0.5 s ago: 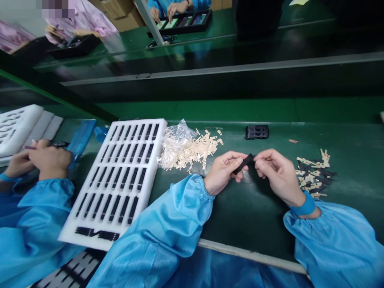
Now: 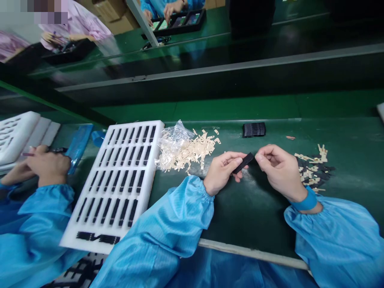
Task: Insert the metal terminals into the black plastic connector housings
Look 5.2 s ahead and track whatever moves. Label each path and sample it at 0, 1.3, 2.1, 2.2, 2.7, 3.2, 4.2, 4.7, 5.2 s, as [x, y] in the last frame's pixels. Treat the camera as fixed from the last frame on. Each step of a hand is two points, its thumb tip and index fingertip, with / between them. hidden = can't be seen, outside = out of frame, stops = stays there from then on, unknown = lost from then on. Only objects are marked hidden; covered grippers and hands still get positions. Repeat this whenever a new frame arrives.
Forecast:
black plastic connector housing: [244, 163] [246, 166] [247, 168] [244, 167] [242, 167] [243, 168] [301, 102] stops
black plastic connector housing: hidden hidden hidden hidden hidden hidden [244, 130] [246, 159] [237, 151]
left hand: [244, 159]/[247, 157] [246, 164]/[249, 161] [247, 165]/[252, 164] [247, 164]/[251, 165] [246, 162]/[250, 160] [249, 162]/[249, 158] [247, 135]/[246, 134] [244, 165]/[235, 159] [240, 154]/[239, 148]
right hand: [255, 154]/[258, 158] [253, 160]/[245, 159] [257, 159]/[242, 162] [255, 161]/[242, 160] [249, 162]/[243, 155] [249, 161]/[249, 158] [240, 167]/[238, 169] [304, 152]/[305, 155] [302, 145]/[303, 147]

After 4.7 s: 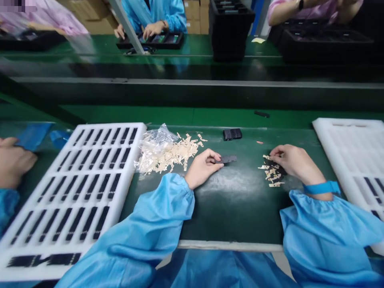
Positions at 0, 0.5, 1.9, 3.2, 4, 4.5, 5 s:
black plastic connector housing: [226, 160] [218, 153] [214, 156] [216, 160] [210, 156] [214, 161] [194, 147]
small black and gold terminal: hidden [263, 148] [220, 157] [224, 162] [223, 161] [223, 160] [203, 143]
left hand: [224, 165]/[217, 161] [220, 156]/[220, 151] [218, 158]/[220, 156] [220, 163]/[221, 161] [216, 158]/[217, 150] [220, 164]/[220, 164] [205, 147]/[204, 149]
right hand: [271, 155]/[272, 157] [269, 148]/[270, 150] [221, 158]/[223, 159] [225, 162]/[225, 163] [226, 161]/[227, 163] [227, 163]/[225, 164] [231, 159]/[230, 159]

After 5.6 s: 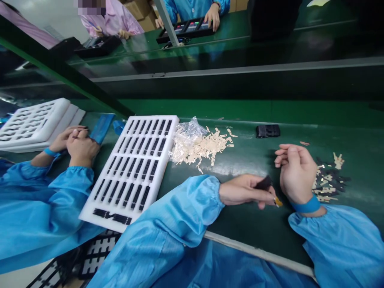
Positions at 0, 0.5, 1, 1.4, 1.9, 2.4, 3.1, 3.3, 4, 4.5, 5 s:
black plastic connector housing: [263, 184] [240, 158] [250, 164] [254, 161] [255, 160] [255, 160] [255, 160] [255, 160] [255, 160] [253, 157] [256, 161]
small black and gold terminal: [277, 201] [250, 154] [256, 163] [261, 162] [262, 162] [262, 162] [262, 162] [262, 162] hidden hidden hidden
left hand: [275, 191]/[269, 190] [243, 155]/[243, 153] [253, 166]/[252, 159] [253, 163]/[256, 159] [256, 167]/[259, 158] [257, 166]/[259, 158] [257, 167]/[259, 158] [257, 167]/[259, 158] [261, 167]/[257, 161] [259, 162]/[257, 155] [257, 168]/[257, 158]
right hand: [290, 147]/[280, 148] [271, 153]/[264, 162] [258, 162]/[260, 165] [260, 164]/[262, 164] [259, 165]/[262, 165] [259, 164]/[261, 165] [259, 164]/[261, 166] [259, 164]/[261, 166] [260, 164]/[264, 163] [266, 161]/[268, 159] [261, 163]/[262, 164]

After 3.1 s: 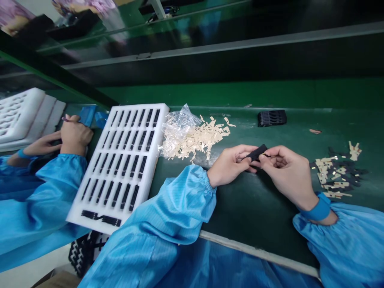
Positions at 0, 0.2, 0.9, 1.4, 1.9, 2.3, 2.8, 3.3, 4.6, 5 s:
right hand: [261, 157]/[263, 159] [260, 158]/[263, 160] [262, 157]/[267, 156] [269, 154]/[271, 152] [263, 157]/[264, 158] [265, 156]/[268, 160] [266, 157]/[270, 163] [266, 158]/[269, 164] [266, 153]/[270, 156] [267, 158]/[265, 159]

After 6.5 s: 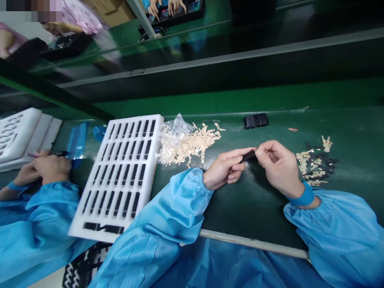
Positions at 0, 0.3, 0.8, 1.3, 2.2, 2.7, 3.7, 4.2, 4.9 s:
black plastic connector housing: [248, 156] [243, 154] [247, 162] [244, 162] [245, 161] [236, 160] [285, 125] [319, 101] [319, 101]
black plastic connector housing: hidden hidden hidden hidden hidden hidden hidden [249, 122] [250, 148]
left hand: [246, 158]/[254, 148] [244, 155]/[252, 146] [248, 162]/[256, 150] [248, 160]/[257, 150] [247, 158]/[257, 149] [241, 157]/[243, 137] [237, 151]/[243, 140] [249, 128]/[252, 125] [246, 154]/[240, 151]
right hand: [254, 150]/[259, 154] [262, 144]/[260, 146] [256, 154]/[251, 162] [251, 156]/[244, 155] [258, 150]/[245, 153] [248, 155]/[246, 153] [270, 138]/[260, 137] [249, 150]/[246, 153] [300, 141]/[303, 145]

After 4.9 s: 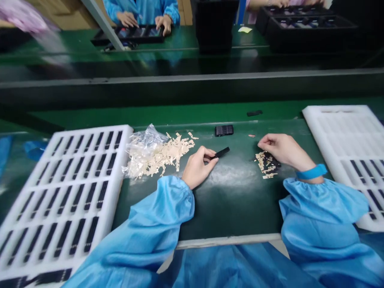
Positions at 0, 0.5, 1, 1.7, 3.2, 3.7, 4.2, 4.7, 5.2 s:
black plastic connector housing: [220, 154] [208, 143] [203, 148] [210, 150] [220, 159] [190, 143] [212, 154] [215, 158] [177, 142]
small black and gold terminal: hidden [252, 158] [235, 151] [218, 160] [222, 162] [219, 157] [220, 160] [221, 162] [188, 138]
left hand: [217, 159]/[212, 157] [211, 150]/[209, 141] [215, 152]/[210, 152] [216, 155]/[213, 159] [218, 164]/[217, 163] [191, 144]/[189, 147] [218, 159]/[217, 156] [218, 162]/[218, 160] [188, 139]/[188, 142]
right hand: [256, 145]/[259, 148] [256, 156]/[259, 156] [236, 151]/[235, 152] [218, 163]/[220, 163] [221, 162]/[221, 164] [221, 160]/[223, 163] [222, 160]/[223, 161] [222, 162]/[221, 164] [221, 162]/[219, 162]

